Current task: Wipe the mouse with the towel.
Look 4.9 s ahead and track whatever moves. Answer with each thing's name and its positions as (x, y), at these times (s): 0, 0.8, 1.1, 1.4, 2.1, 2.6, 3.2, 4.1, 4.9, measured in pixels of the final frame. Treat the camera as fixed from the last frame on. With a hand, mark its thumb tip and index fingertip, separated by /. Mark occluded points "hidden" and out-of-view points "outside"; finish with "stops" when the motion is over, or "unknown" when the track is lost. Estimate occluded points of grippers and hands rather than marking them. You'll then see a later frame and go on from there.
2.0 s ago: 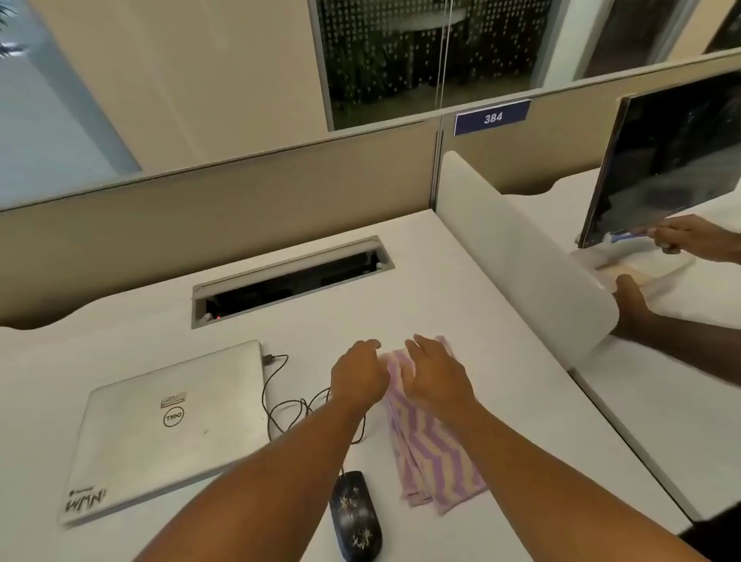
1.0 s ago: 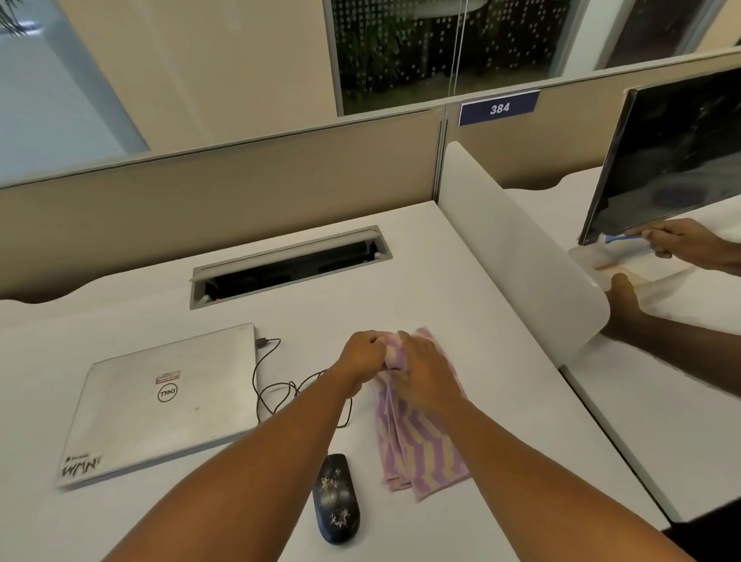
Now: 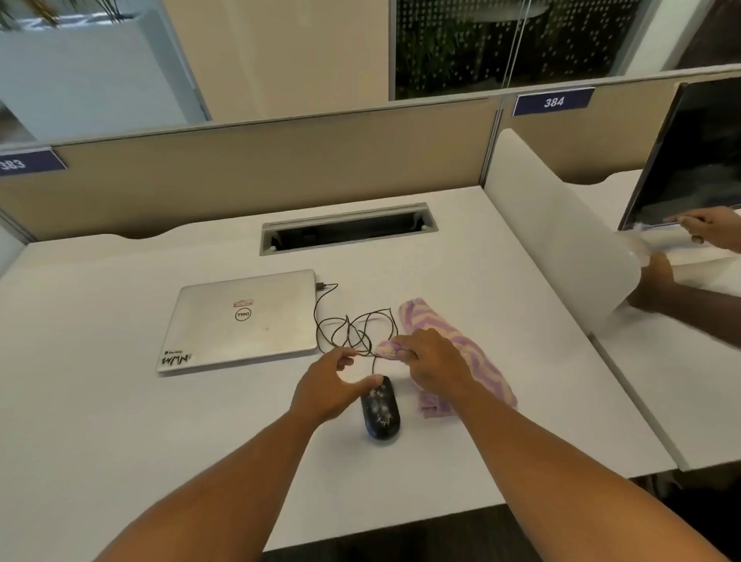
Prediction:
pink and cream zigzag towel: (461, 353) (445, 362) (443, 362) (434, 353) (426, 356) (426, 369) (425, 362) (425, 362) (419, 359)
left hand: (382, 379)/(358, 354) (388, 444)/(356, 370) (387, 443)/(358, 373) (386, 443)/(360, 375) (386, 445)/(363, 372) (385, 445)/(360, 375) stops
right hand: (400, 348)/(392, 341) (388, 377)/(373, 361) (380, 378)/(367, 371) (378, 379)/(365, 382) (362, 396)/(355, 395) (381, 376)/(371, 371) (381, 384)/(369, 382) (369, 372)/(367, 372) (365, 399)/(362, 396)

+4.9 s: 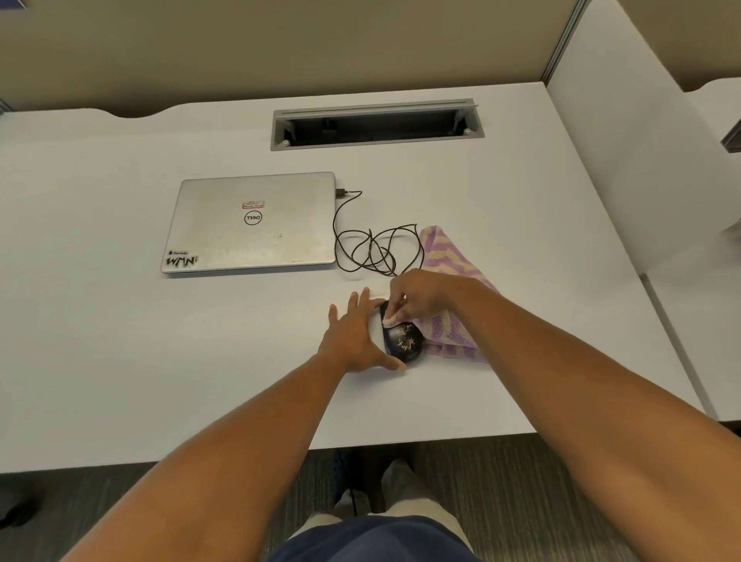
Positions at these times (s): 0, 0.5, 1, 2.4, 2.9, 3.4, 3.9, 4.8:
right hand: (389, 320)/(385, 317) (388, 308)/(392, 304) (390, 313)/(389, 308) (393, 306)/(393, 300) (386, 317)/(385, 312) (389, 339)/(388, 320) (410, 351)/(407, 329) (394, 333)/(392, 326)

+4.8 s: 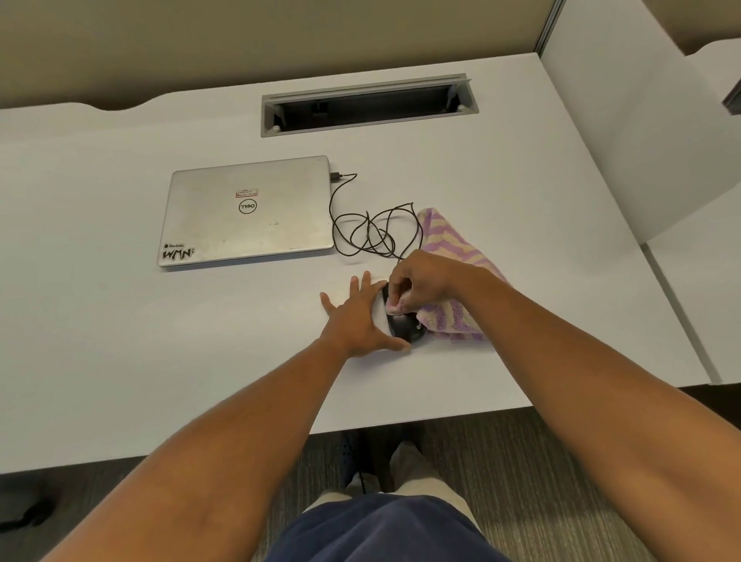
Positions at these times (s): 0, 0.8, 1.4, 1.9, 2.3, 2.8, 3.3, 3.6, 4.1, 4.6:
pink and cream zigzag towel: (452, 257) (464, 259) (474, 267) (476, 268) (476, 267) (474, 266) (474, 271) (470, 270) (477, 271) (478, 271)
right hand: (396, 314)/(393, 307) (416, 315)/(407, 313) (423, 326)/(416, 324) (425, 320)/(417, 319) (432, 319)/(416, 318) (411, 305)/(405, 303) (404, 282)/(396, 276) (409, 278)/(401, 276) (421, 280)/(416, 284) (417, 285)/(406, 285)

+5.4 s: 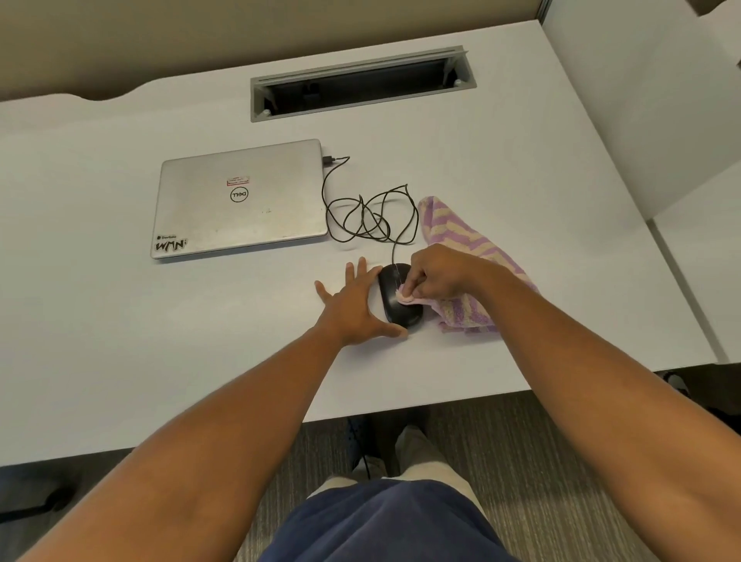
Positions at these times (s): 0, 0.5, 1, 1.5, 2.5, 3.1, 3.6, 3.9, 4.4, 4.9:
right hand: (414, 290)/(401, 291) (406, 285)/(395, 288) (404, 287)/(396, 288) (409, 282)/(405, 284) (414, 262)/(403, 263) (389, 274)/(387, 280) (400, 277)/(389, 275) (401, 285)/(387, 287) (388, 298)/(383, 301) (426, 317)/(412, 310)

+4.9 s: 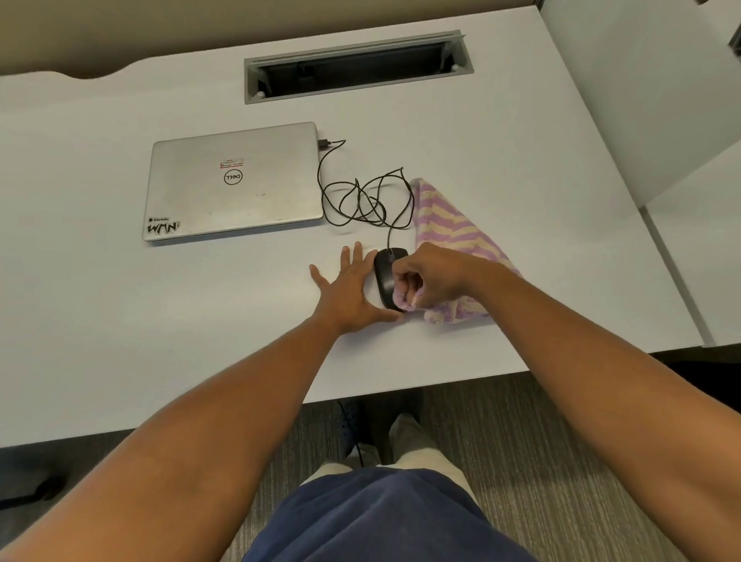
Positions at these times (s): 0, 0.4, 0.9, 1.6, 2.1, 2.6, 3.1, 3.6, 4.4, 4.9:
pink and cream zigzag towel: (454, 243) (462, 238) (461, 233) (450, 244) (461, 237) (462, 234) (479, 234) (472, 253) (476, 286) (478, 291)
right hand: (420, 300)/(407, 293) (396, 257)/(384, 255) (395, 249)/(383, 251) (383, 298)/(376, 297) (403, 277)/(391, 272) (381, 266)/(375, 267) (415, 248)/(418, 252) (408, 241)/(406, 248) (421, 278)/(415, 272) (423, 306)/(418, 299)

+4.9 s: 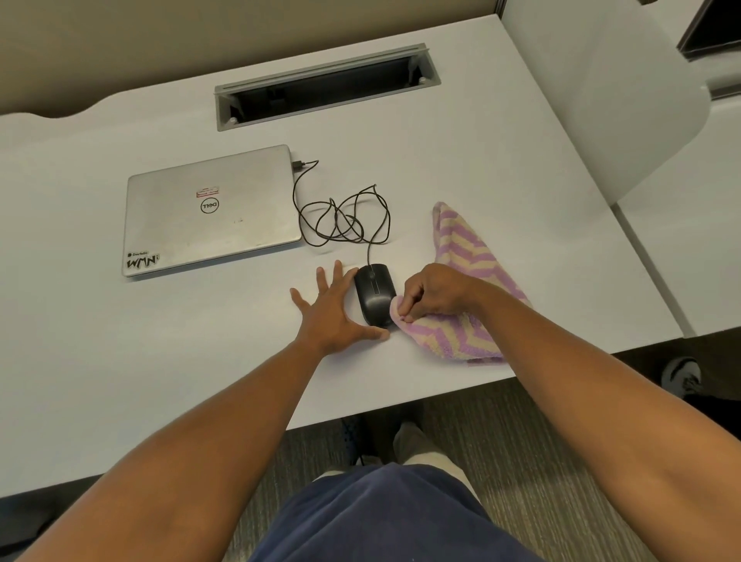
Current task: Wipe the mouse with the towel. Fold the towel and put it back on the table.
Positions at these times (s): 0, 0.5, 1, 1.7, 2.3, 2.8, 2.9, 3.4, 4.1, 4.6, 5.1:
pink and cream zigzag towel: (459, 301) (452, 285) (450, 287) (450, 287) (438, 270) (466, 283) (467, 283) (469, 276) (475, 211) (476, 211) (477, 222)
left hand: (389, 332)/(354, 267) (388, 332)/(354, 266) (389, 332)/(354, 267) (388, 333)/(354, 267) (390, 333)/(356, 264) (391, 335)/(352, 264) (393, 332)/(350, 262) (400, 248)/(403, 238) (469, 143)/(449, 146) (477, 138)/(473, 139) (492, 161)/(499, 146)
right hand: (406, 320)/(400, 314) (383, 276)/(371, 273) (387, 274)/(376, 273) (398, 296)/(386, 302) (362, 294)/(356, 298) (416, 284)/(402, 290) (411, 261)/(408, 263) (471, 214)/(466, 205) (492, 98)/(488, 103) (507, 95)/(500, 98) (501, 118)/(494, 131)

